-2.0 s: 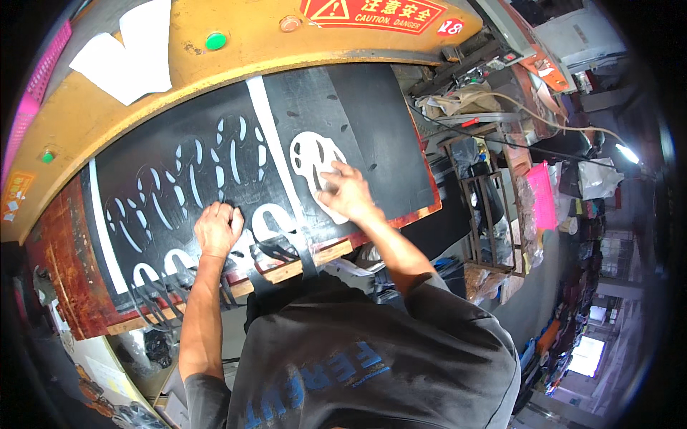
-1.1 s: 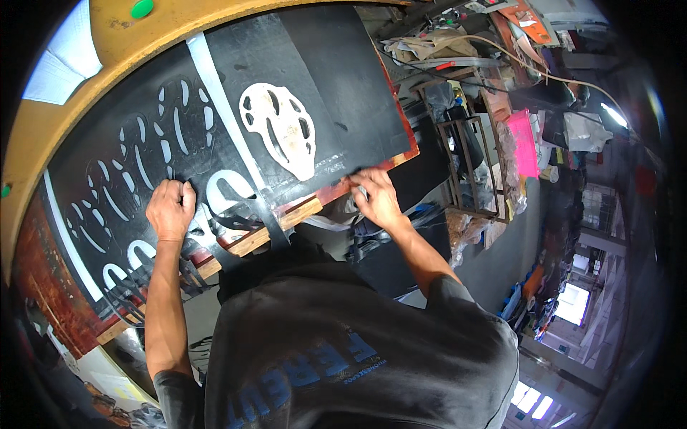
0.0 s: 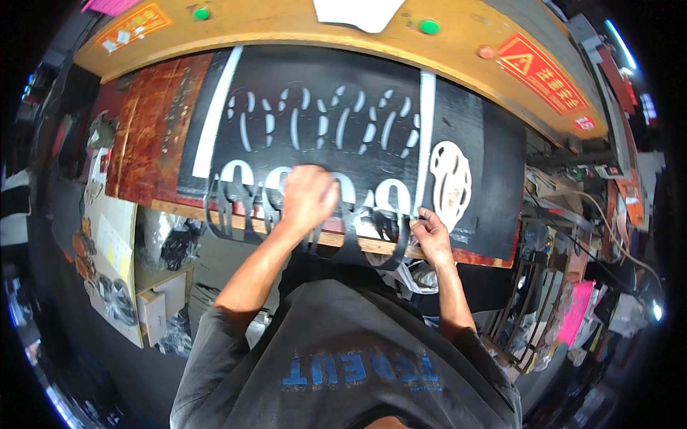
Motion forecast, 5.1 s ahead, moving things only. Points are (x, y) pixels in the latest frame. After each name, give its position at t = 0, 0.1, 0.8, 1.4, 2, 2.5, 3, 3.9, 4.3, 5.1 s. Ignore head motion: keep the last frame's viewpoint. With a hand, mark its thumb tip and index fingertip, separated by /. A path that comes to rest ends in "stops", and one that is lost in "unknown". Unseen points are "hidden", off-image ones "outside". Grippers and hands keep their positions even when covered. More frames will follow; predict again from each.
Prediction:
large black material sheet: (320, 134) (319, 134) (298, 129) (302, 116) (320, 128) (317, 117) (324, 132) (321, 127) stops
black slotted cut-out piece: (250, 118) (250, 118) (250, 118) (244, 152) (275, 39) (244, 186) (223, 210) hidden hidden hidden
black slotted cut-out piece: (303, 116) (303, 116) (303, 116) (303, 116) (303, 116) (303, 116) (303, 116) (303, 116) (297, 159) (290, 128)
left hand: (327, 184)/(322, 178) (236, 174)/(218, 171) (236, 188)/(240, 204) (258, 174)/(267, 186) (258, 179)/(263, 190) (228, 156)/(231, 170) (223, 129)/(222, 135) (276, 197)/(285, 204) (312, 194)/(311, 213) (257, 147)/(259, 149)
right hand: (415, 221)/(420, 213) (410, 214)/(415, 208) (270, 206)/(255, 179) (260, 163)/(259, 166) (272, 11)/(271, 14) (256, 202)/(259, 204) (235, 225)/(236, 223) (305, 195)/(301, 184) (304, 172)/(310, 180) (289, 85)/(287, 78)

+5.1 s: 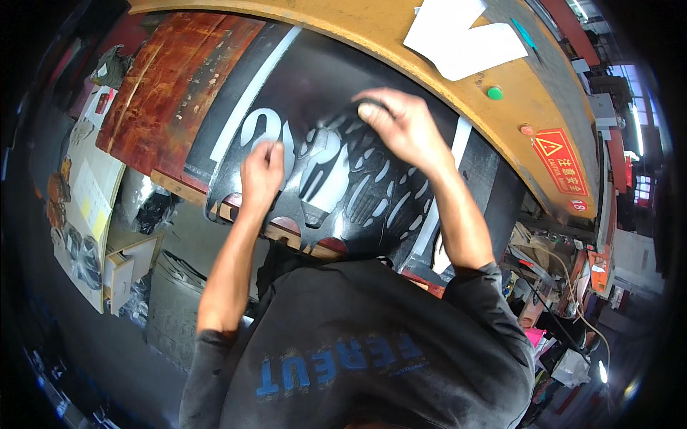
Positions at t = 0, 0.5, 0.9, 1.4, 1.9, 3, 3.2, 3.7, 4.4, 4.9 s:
black slotted cut-out piece: hidden (285, 229) (317, 166) (320, 208) hidden (336, 213) (351, 222) (348, 195) (342, 135) (290, 74)
black slotted cut-out piece: (335, 145) (309, 204) (323, 162) (309, 192) (300, 187) (328, 205) (342, 216) (318, 209) (346, 138) (309, 74)
left hand: (288, 147)/(288, 147) (311, 125)/(315, 106) (311, 135)/(318, 109) (332, 139)/(330, 100) unknown
right hand: (360, 111)/(357, 99) (316, 262)/(314, 259) (321, 134)/(322, 133) (313, 172)/(311, 168) (305, 206)/(308, 205) (316, 177)/(324, 177) (314, 186)/(324, 188) (316, 208)/(325, 210) (332, 128)/(347, 96) (249, 14)/(277, 2)

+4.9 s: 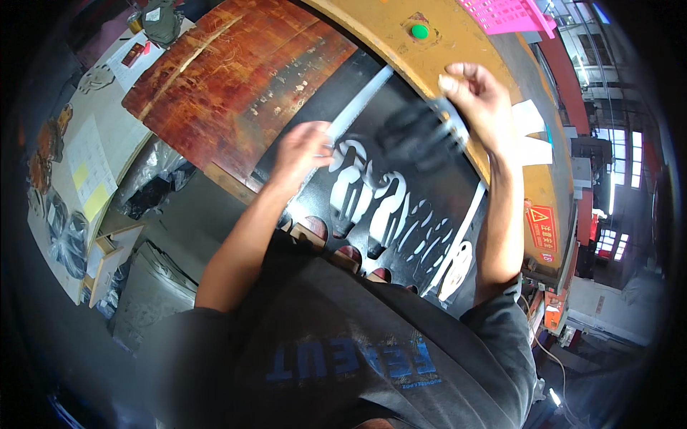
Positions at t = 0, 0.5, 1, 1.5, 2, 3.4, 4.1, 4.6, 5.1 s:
black slotted cut-out piece: (421, 134) (256, 79) stops
black slotted cut-out piece: (425, 136) (255, 78) stops
black slotted cut-out piece: (415, 231) (415, 231) (415, 231) (415, 231) (415, 231) (415, 230) (432, 226) (515, 192) (457, 206)
left hand: (324, 132)/(328, 134) (258, 201)/(265, 202) (321, 220)/(324, 219) (377, 241)/(372, 246) (377, 238)/(374, 245) (397, 255)/(395, 262) (422, 257)/(430, 244) (396, 257)/(404, 250) (384, 270)/(373, 268)
right hand: (437, 80)/(445, 74) (225, 100)/(235, 95) (371, 232)/(368, 224) (405, 259)/(409, 241) (382, 269)/(394, 246) (418, 235)/(412, 234) (436, 214)/(430, 214) (526, 200)/(520, 195) (483, 184)/(472, 181)

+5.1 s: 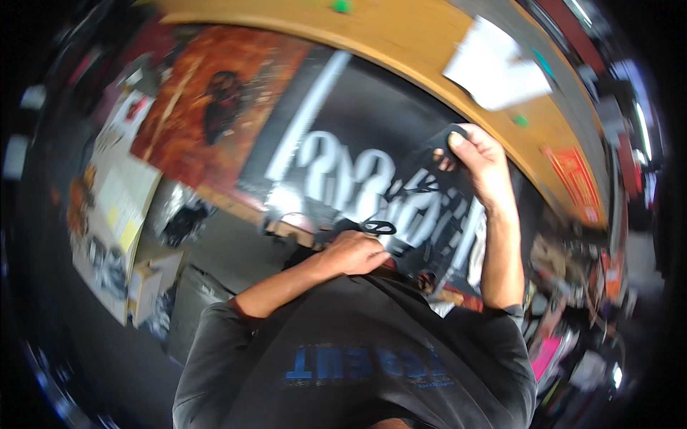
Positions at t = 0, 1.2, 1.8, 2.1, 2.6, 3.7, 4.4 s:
black slotted cut-out piece: (427, 166) (219, 102) stops
black slotted cut-out piece: (451, 221) (451, 221) (451, 221) (451, 221) (449, 226) (451, 220) (433, 247)
left hand: (384, 256)/(375, 256) (375, 254)/(374, 254) (409, 252)/(404, 260) (415, 247)/(416, 253) (417, 231)/(407, 237) (433, 233)/(429, 242) (402, 249)/(409, 237)
right hand: (451, 130)/(440, 132) (454, 231)/(452, 224) (416, 265)/(424, 239) (419, 258)/(427, 237) (425, 253)/(427, 242) (457, 212)/(453, 211) (431, 280)/(426, 273)

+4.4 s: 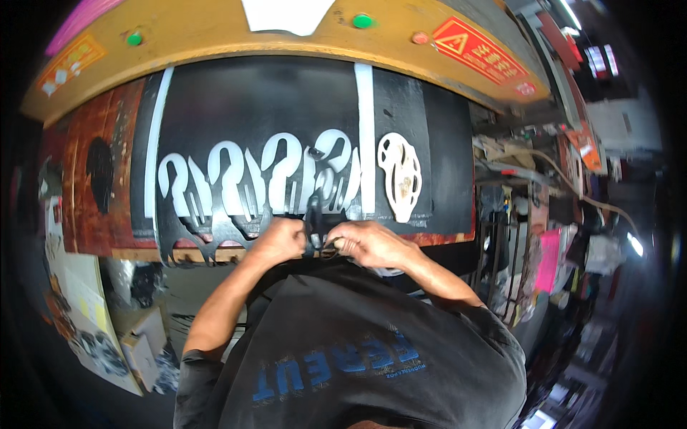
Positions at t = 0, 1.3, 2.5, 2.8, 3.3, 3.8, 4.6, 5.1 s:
white slotted cutting die: (399, 176) (399, 176) (399, 176) (399, 176) (399, 176) (398, 173) (195, 153) (195, 155)
black slotted cut-out piece: (318, 209) (67, 153) (90, 171) (87, 177) stops
left hand: (305, 222)/(308, 206) (146, 261)/(151, 254) (102, 198)/(92, 185) (167, 220)/(170, 231) (158, 224)/(162, 232) (166, 207)/(158, 194) (165, 210)/(167, 198) (166, 214)/(170, 203)
right hand: (335, 244)/(328, 239) (65, 128)/(67, 120) (274, 206)/(280, 195) (372, 209)/(386, 208) (369, 235)/(365, 239) (388, 177)/(414, 153) (183, 155)/(218, 113) (184, 163)/(213, 119)

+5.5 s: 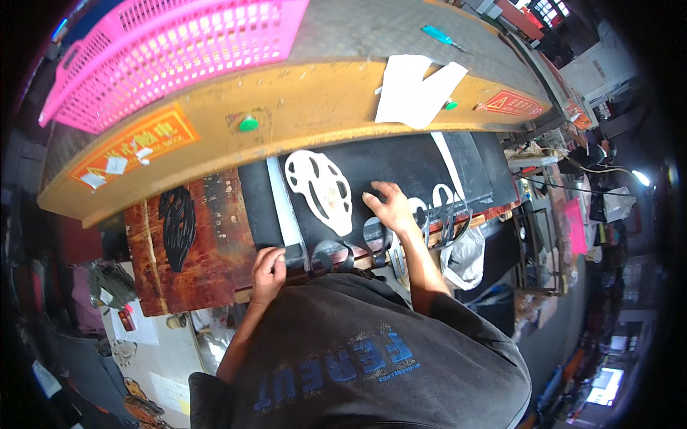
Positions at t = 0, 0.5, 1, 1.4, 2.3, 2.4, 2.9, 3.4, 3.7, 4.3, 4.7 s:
white slotted cutting die: (320, 191) (334, 191) (331, 218) (332, 244) (328, 231) (330, 231) (330, 225) (330, 225) (330, 225) (330, 225) hidden
large black material sheet: (370, 182) (370, 182) (370, 182) (377, 209) (381, 217) (384, 215) (383, 199) (371, 208) (371, 205) (379, 213) (375, 260)
red wooden sliding board with black mat: (327, 193) (324, 179) (325, 212) (337, 228) (337, 228) (337, 228) (337, 228) (334, 229) (331, 231) (352, 223) (346, 270)
left hand: (281, 258)/(282, 251) (282, 224)/(279, 228) (291, 258)/(287, 258) (324, 269)/(319, 278) (313, 272)/(300, 282) (312, 275)/(299, 286) (302, 285)/(296, 297) (316, 295)/(311, 304) (315, 295)/(315, 302) (304, 283)/(298, 286) (310, 293)/(297, 292)
right hand: (365, 198)/(375, 185) (331, 214)/(337, 173) (331, 238)/(333, 201) (325, 260)/(336, 222) (316, 239)/(332, 200) (317, 237)/(332, 201) (282, 163)/(279, 173) (452, 218)/(457, 219) (450, 206)/(456, 208) (464, 195)/(463, 189) (454, 230)/(450, 231)

